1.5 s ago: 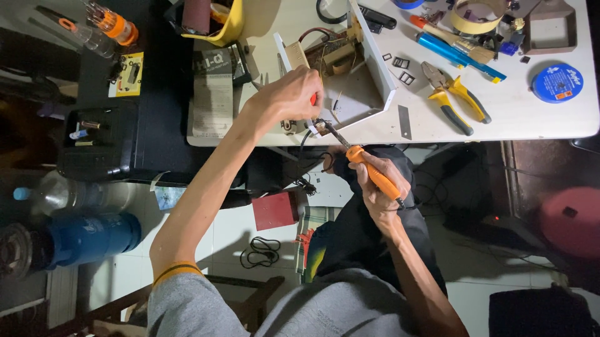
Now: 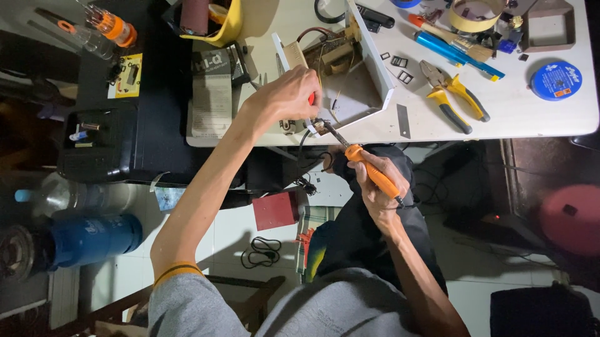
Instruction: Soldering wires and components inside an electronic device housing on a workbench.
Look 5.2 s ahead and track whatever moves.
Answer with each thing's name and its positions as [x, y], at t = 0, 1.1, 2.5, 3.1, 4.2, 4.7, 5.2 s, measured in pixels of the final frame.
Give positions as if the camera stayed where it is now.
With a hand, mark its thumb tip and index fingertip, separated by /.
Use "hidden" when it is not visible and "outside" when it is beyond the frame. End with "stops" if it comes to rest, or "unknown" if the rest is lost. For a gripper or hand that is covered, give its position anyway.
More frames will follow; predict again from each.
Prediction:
red solder spool: [311, 98] [312, 99] [313, 100] hidden [312, 100] [310, 98] [266, 112]
left hand: [313, 109]/[315, 111] [316, 102]/[318, 105] [318, 106]/[318, 110] [317, 104]/[318, 110] [316, 101]/[312, 112] [317, 103]/[317, 110] [290, 94]/[291, 90]

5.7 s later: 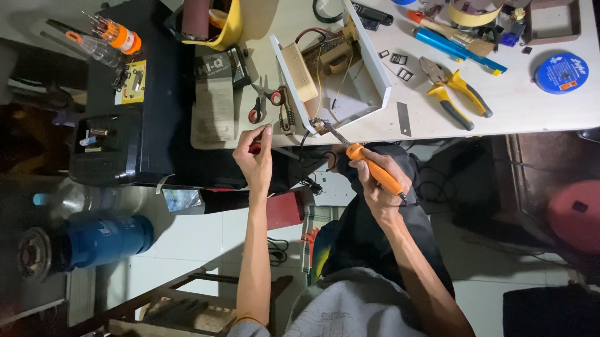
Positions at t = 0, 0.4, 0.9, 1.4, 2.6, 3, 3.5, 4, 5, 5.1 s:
orange soldering iron: [368, 163] [368, 163] [365, 165] [385, 166] outside [581, 11] stops
red solder spool: [255, 148] [258, 150] [256, 148] hidden [252, 141] stops
black magnifying glass: [342, 10] [342, 10] [342, 10] [342, 10] [342, 10] [342, 10] [344, 8] outside [330, 148] [329, 146]
left hand: [269, 127]/[268, 126] [273, 131]/[273, 129] [267, 133]/[266, 131] [260, 131]/[258, 121] [253, 119]/[252, 121] stops
right hand: [360, 157]/[362, 149] [358, 158]/[360, 149] [356, 160]/[359, 152] [395, 164]/[394, 151] outside [530, 27]/[545, 18] [377, 8]/[377, 10] outside [342, 160]/[350, 145] [342, 159]/[350, 143]

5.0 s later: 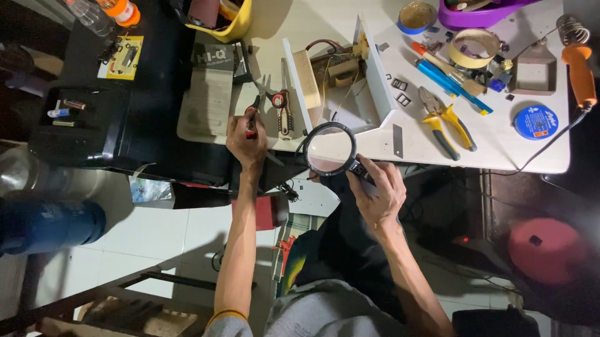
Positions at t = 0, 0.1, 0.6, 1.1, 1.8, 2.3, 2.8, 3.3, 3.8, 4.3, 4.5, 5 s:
red solder spool: [251, 134] [251, 134] [251, 133] [251, 133] [253, 134] [255, 131] stops
black magnifying glass: [341, 156] [341, 154] [338, 155] [336, 154] [419, 26] [400, 53] stops
left hand: [255, 111]/[255, 113] [256, 112]/[255, 113] [256, 113]/[256, 113] [254, 112]/[254, 112] [257, 114]/[256, 112] [260, 113]/[257, 110] [262, 109]/[252, 117] [263, 112]/[245, 108] [261, 110]/[250, 113] [269, 145]/[252, 138] [282, 176]/[272, 166] [307, 198]/[296, 188]
right hand: [350, 171]/[361, 156] [350, 169]/[361, 155] [345, 168]/[358, 153] [343, 169]/[357, 154] [433, 59]/[429, 57] [404, 67]/[411, 49] [420, 117]/[419, 119] [332, 133]/[335, 131] [331, 132]/[336, 134] [329, 135]/[336, 131] stops

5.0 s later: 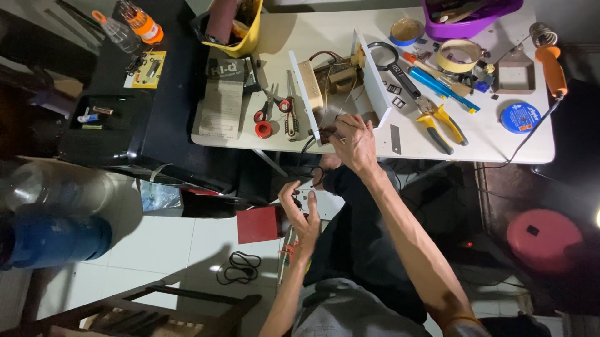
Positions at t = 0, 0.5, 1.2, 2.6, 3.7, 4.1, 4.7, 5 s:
thin yellow wire: [347, 97] [347, 97] [340, 109] [332, 123] stops
left hand: [311, 191]/[300, 182] [342, 174]/[339, 173] [328, 108]/[337, 110] [328, 110]/[328, 105] [321, 124]/[330, 118] [322, 124]/[331, 119] [326, 122]/[322, 118] [325, 131]/[323, 117]
right hand: [331, 136]/[337, 133] [334, 138]/[342, 138] [341, 123]/[344, 120] [334, 137]/[332, 131] [335, 131]/[333, 129] [337, 133]/[334, 128] [331, 131]/[333, 128] [329, 131]/[331, 127]

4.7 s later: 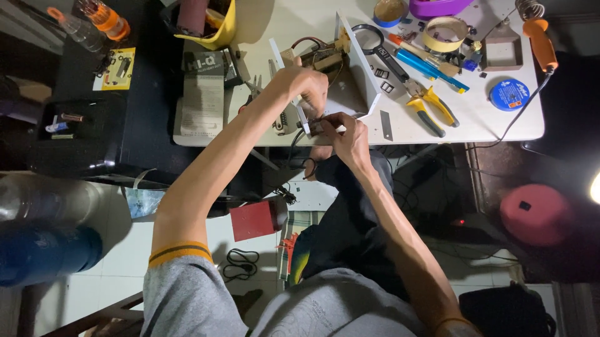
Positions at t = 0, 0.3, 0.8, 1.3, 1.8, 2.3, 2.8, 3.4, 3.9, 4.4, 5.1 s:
left hand: [316, 115]/[312, 111] [317, 125]/[313, 110] [323, 115]/[314, 103] [321, 107]/[316, 100] [315, 104]/[315, 100] [318, 106]/[316, 94] [313, 104]/[309, 105] [317, 115]/[317, 107] [314, 118]/[318, 108] [320, 117]/[316, 104] [315, 109]/[317, 92]
right hand: [322, 124]/[324, 120] [320, 125]/[322, 120] [327, 126]/[330, 121] [328, 126]/[330, 123] [327, 123]/[329, 123] [323, 124]/[336, 132] [333, 123]/[329, 122] [322, 128]/[327, 125] stops

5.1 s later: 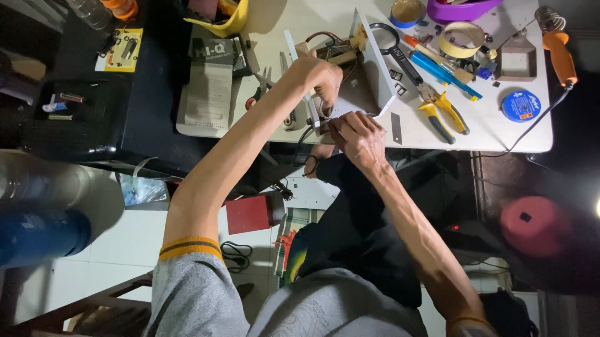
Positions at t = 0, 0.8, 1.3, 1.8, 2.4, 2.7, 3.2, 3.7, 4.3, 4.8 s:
left hand: [328, 106]/[330, 89] [324, 99]/[328, 92] [320, 99]/[322, 99] [325, 98]/[323, 95] [324, 98]/[319, 95] [327, 102]/[323, 96] [324, 97]/[331, 89] [322, 98]/[334, 97] [319, 96]/[322, 105] [320, 97]/[321, 105]
right hand: [332, 124]/[338, 124] [337, 117]/[343, 120] [332, 118]/[338, 125] [351, 119]/[339, 119] [339, 118]/[345, 126] [337, 117]/[345, 126] [346, 122]/[350, 126] [349, 128]/[345, 132] [347, 120]/[340, 120] [342, 118]/[336, 121]

